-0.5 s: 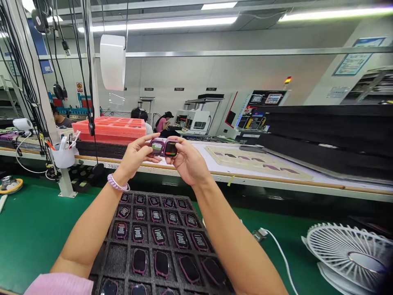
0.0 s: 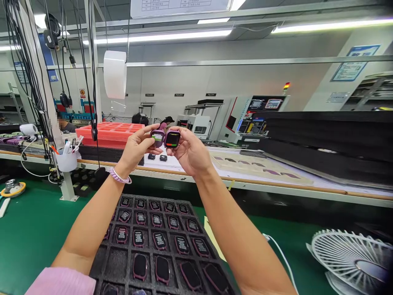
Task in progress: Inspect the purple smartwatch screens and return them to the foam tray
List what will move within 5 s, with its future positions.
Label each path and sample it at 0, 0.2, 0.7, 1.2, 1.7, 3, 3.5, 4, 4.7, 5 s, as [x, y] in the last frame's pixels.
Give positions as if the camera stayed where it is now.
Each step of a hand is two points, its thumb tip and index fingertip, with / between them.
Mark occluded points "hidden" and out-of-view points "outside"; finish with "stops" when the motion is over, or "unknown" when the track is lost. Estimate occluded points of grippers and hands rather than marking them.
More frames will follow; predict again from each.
purple smartwatch: [157, 138] [156, 139] [155, 139] [150, 143] [151, 158] hidden hidden [88, 228] [95, 251] [98, 248]
purple smartwatch: [173, 139] [172, 140] [170, 141] [170, 144] [167, 159] hidden hidden [112, 232] [108, 253] [110, 253]
left hand: [155, 140]/[160, 125] [154, 144]/[159, 125] [160, 148]/[158, 126] [155, 151]/[153, 130] [158, 166]/[154, 146] unknown
right hand: [178, 129]/[171, 131] [174, 141]/[171, 130] [170, 151]/[169, 131] [169, 153]/[169, 135] [169, 168]/[168, 150] unknown

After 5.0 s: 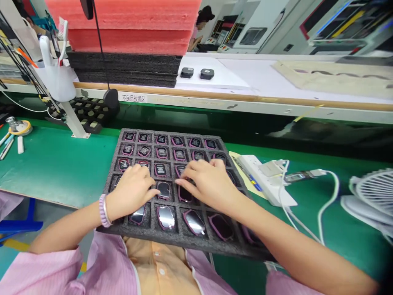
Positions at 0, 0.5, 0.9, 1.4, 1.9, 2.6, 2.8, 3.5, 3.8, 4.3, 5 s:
purple smartwatch: [163, 190] [179, 161] [163, 150] [164, 157] [164, 159] [164, 160] [165, 160] [165, 160] [164, 160] [163, 157] [169, 156]
purple smartwatch: [184, 193] [194, 179] [179, 158] [180, 164] [180, 166] [181, 166] [180, 166] [180, 167] [180, 167] [179, 163] [182, 162]
left hand: [156, 190]/[151, 184] [185, 164]/[179, 159] [175, 154]/[171, 145] [172, 163]/[170, 147] [172, 163]/[170, 149] [173, 165]/[171, 150] [173, 165]/[172, 150] [173, 165]/[172, 150] [173, 164]/[172, 150] [174, 160]/[168, 147] [174, 159]/[169, 148]
right hand: [176, 180]/[181, 179] [188, 178]/[197, 175] [190, 159]/[178, 147] [194, 164]/[178, 152] [194, 164]/[177, 154] [195, 165]/[179, 155] [196, 165]/[179, 154] [195, 165]/[178, 155] [195, 166]/[180, 154] [193, 160]/[177, 151] [188, 162]/[181, 151]

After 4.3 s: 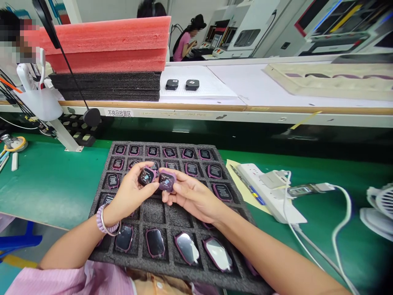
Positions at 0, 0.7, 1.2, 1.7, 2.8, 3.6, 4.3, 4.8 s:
purple smartwatch: [147, 176] [153, 176] [155, 179] [155, 181] [157, 182] [156, 180] [107, 193] [82, 199]
purple smartwatch: [166, 180] [171, 178] [172, 180] [171, 181] [172, 181] [172, 180] [238, 207] [294, 230]
left hand: [157, 181]/[153, 165] [157, 180]/[154, 166] [159, 183]/[156, 170] stops

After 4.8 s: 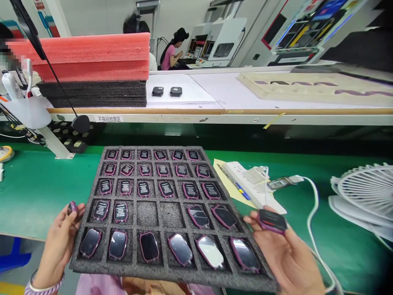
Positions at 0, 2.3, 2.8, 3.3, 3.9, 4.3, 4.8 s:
purple smartwatch: [72, 208] hidden hidden [136, 153] [155, 150] [155, 150] [162, 88]
purple smartwatch: [272, 220] hidden hidden hidden [186, 151] [185, 148] [205, 80]
dark gray foam grid tray: [163, 199] [160, 183] stops

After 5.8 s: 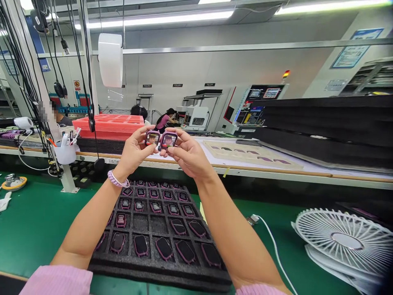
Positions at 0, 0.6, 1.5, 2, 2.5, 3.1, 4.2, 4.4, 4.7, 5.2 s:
purple smartwatch: [152, 139] [150, 152] [147, 158] [130, 166] [116, 172] [144, 213] [141, 220] stops
purple smartwatch: [168, 141] [164, 153] [169, 161] [175, 176] [181, 189] [159, 213] [158, 221] stops
purple smartwatch: [178, 227] [178, 227] [178, 227] [178, 227] [178, 227] hidden [183, 218] [155, 181] [134, 180] [136, 192]
purple smartwatch: [197, 229] [197, 229] [197, 229] [197, 229] [197, 229] [197, 229] [197, 228] [187, 202] [153, 188] [148, 195]
left hand: [159, 146]/[155, 127] [158, 158]/[152, 142] [147, 159]/[146, 147] unknown
right hand: [166, 149]/[167, 131] [165, 157]/[162, 145] [173, 161]/[169, 153] unknown

